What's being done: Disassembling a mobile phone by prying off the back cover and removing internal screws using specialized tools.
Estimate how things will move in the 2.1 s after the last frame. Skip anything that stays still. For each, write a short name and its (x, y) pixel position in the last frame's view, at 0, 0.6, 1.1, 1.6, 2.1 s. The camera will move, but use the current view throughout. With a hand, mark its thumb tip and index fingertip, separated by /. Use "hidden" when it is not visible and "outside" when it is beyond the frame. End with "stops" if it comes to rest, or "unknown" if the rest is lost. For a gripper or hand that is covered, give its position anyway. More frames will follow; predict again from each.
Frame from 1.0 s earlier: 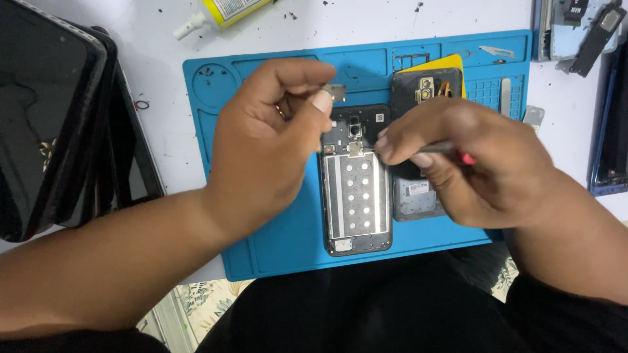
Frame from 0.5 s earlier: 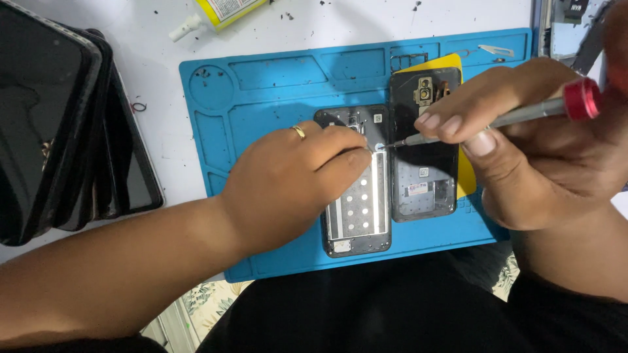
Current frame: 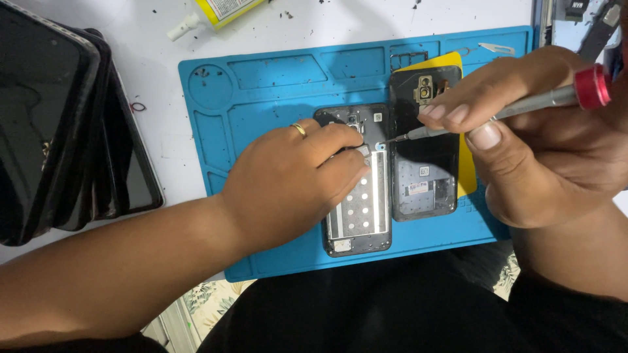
silver precision screwdriver with red cap: (498, 112) (510, 100) stops
left hand: (347, 163)/(345, 169) (342, 158)/(358, 143) (336, 156)/(355, 157) (336, 157)/(368, 134) (356, 161)/(347, 159)
right hand: (472, 118)/(469, 116) (491, 104)/(483, 105) (484, 104)/(478, 102) (488, 105)/(481, 100) (486, 103)/(475, 98)

